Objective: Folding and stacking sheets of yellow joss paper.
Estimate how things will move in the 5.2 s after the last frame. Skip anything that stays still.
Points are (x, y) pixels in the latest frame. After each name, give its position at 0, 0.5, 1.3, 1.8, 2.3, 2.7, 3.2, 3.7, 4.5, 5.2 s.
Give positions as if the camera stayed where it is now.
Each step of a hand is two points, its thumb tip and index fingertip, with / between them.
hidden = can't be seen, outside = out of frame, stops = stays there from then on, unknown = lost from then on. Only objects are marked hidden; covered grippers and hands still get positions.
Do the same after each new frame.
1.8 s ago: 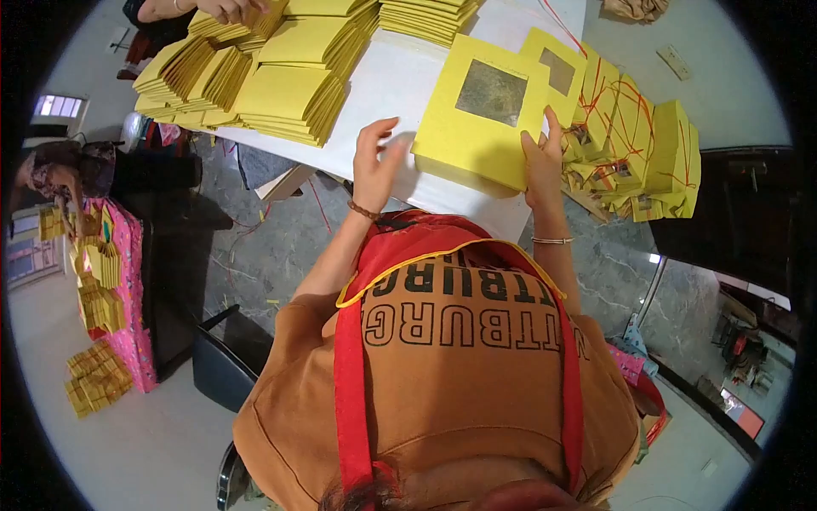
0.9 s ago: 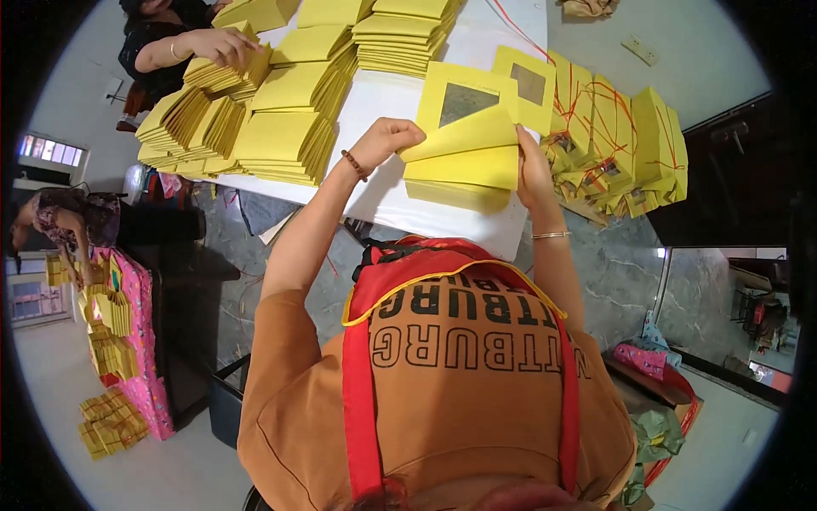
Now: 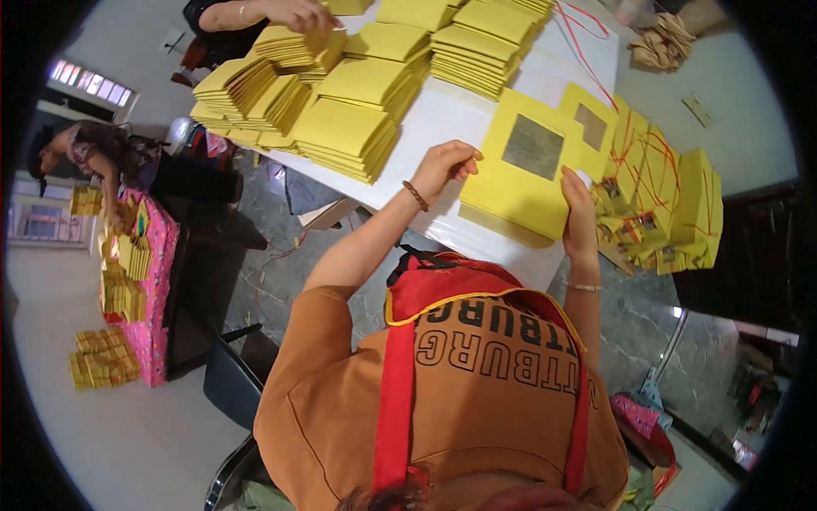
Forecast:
thick stack of yellow joss paper with silver foil squares: (522, 166) (522, 164) (529, 177) (519, 180) (521, 177) (526, 184) (508, 183) (512, 176) (519, 156) (512, 134)
left hand: (468, 149)/(476, 157) (461, 130)/(473, 142) (478, 162)/(481, 163) (467, 193)/(462, 181) (495, 228)/(484, 210) (452, 247)/(461, 243) (473, 99)/(493, 122) (472, 117)/(490, 137) (495, 100)/(516, 117) (487, 86)/(502, 96)
right hand: (570, 178)/(558, 167) (584, 174)/(592, 167) (578, 164)/(562, 159) (620, 228)/(600, 234) (533, 130)/(524, 145) (553, 105)/(541, 117) (562, 245)/(522, 245) (571, 218)/(528, 210) (580, 148)/(553, 138) (572, 117)/(540, 115)

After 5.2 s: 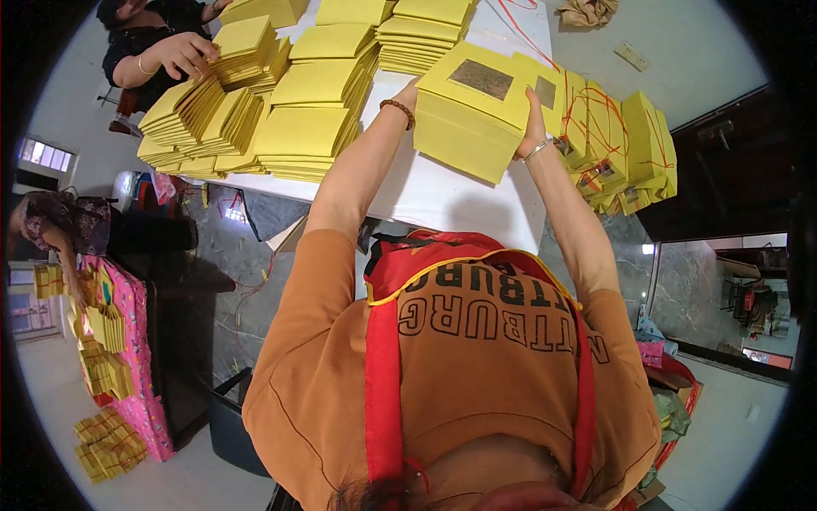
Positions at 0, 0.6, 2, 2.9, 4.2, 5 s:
thick stack of yellow joss paper with silver foil squares: (472, 112) (524, 122) hidden (479, 133) (482, 131) (477, 126)
right hand: (528, 86)/(496, 90) (573, 141)/(546, 126) unknown

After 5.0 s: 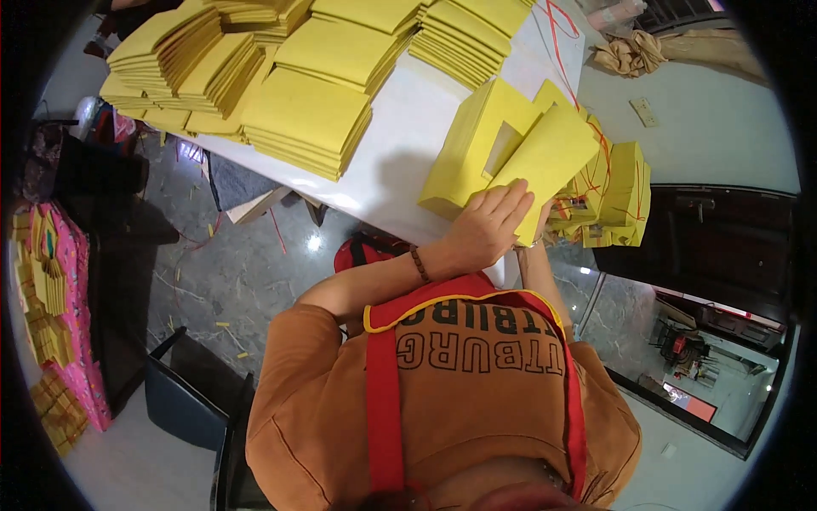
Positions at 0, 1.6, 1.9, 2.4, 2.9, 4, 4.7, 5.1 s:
thick stack of yellow joss paper with silver foil squares: (498, 160) (495, 156) (488, 151) (479, 149) (469, 143) (482, 153) (484, 161) (485, 163)
left hand: (515, 236)/(525, 199) (538, 185)/(510, 140) (493, 140)/(475, 133) (453, 126)/(466, 114) (432, 119)/(437, 98) (473, 122)/(470, 106) (492, 135)/(493, 120) (462, 110)/(459, 101)
right hand: (544, 185)/(520, 171) (525, 177)/(514, 162) (514, 168)/(514, 154) (510, 171)/(519, 160) (518, 169)/(521, 160) (520, 174)/(509, 159) (530, 184)/(512, 165) (528, 185)/(511, 170)

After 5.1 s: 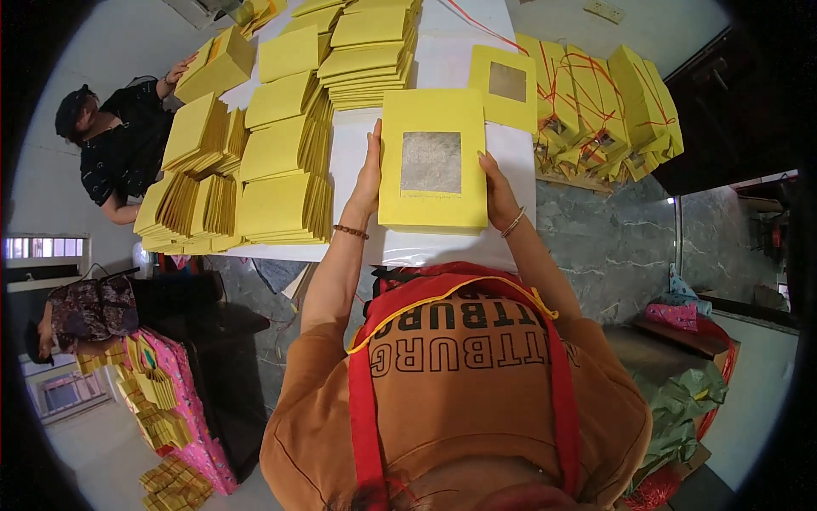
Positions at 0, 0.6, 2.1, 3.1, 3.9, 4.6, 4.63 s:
thick stack of yellow joss paper with silver foil squares: (433, 161) (453, 181) stops
left hand: (372, 136)/(382, 123) (378, 153)/(398, 141) (459, 155)/(464, 152) (415, 135)/(425, 133) (433, 141)/(443, 148) stops
right hand: (482, 157)/(473, 149) (505, 178)/(493, 168) (505, 213)/(511, 185) (484, 172)/(471, 156) (478, 158)/(461, 146) (494, 155)/(471, 145) (494, 155)/(471, 145)

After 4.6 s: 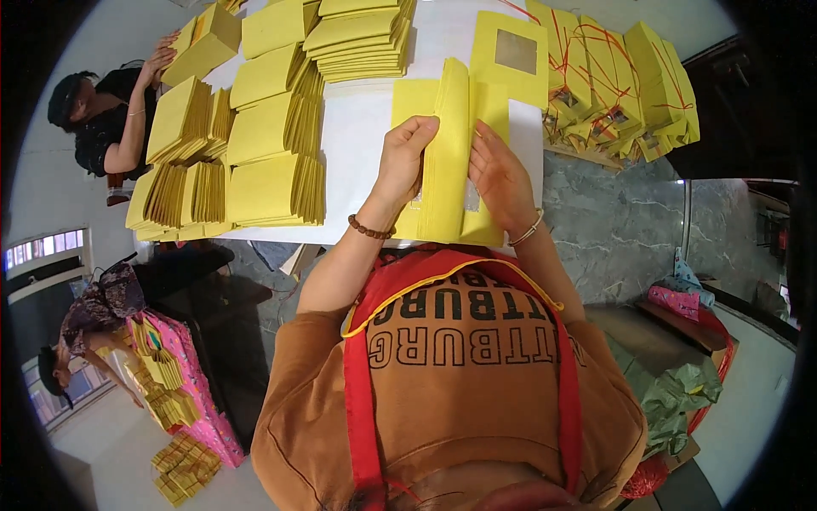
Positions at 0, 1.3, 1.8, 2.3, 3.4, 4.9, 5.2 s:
left hand: (434, 119)/(447, 126) (452, 122)/(460, 124) (472, 138)/(465, 118) (449, 129)/(456, 131) (455, 131)/(458, 119) (483, 136)/(470, 120) (475, 134)/(468, 122)
right hand: (498, 135)/(473, 122) (485, 141)/(470, 120) (468, 162)/(471, 123) (474, 167)/(469, 123) (483, 150)/(470, 121) (465, 163)/(472, 121) (471, 159)/(472, 121)

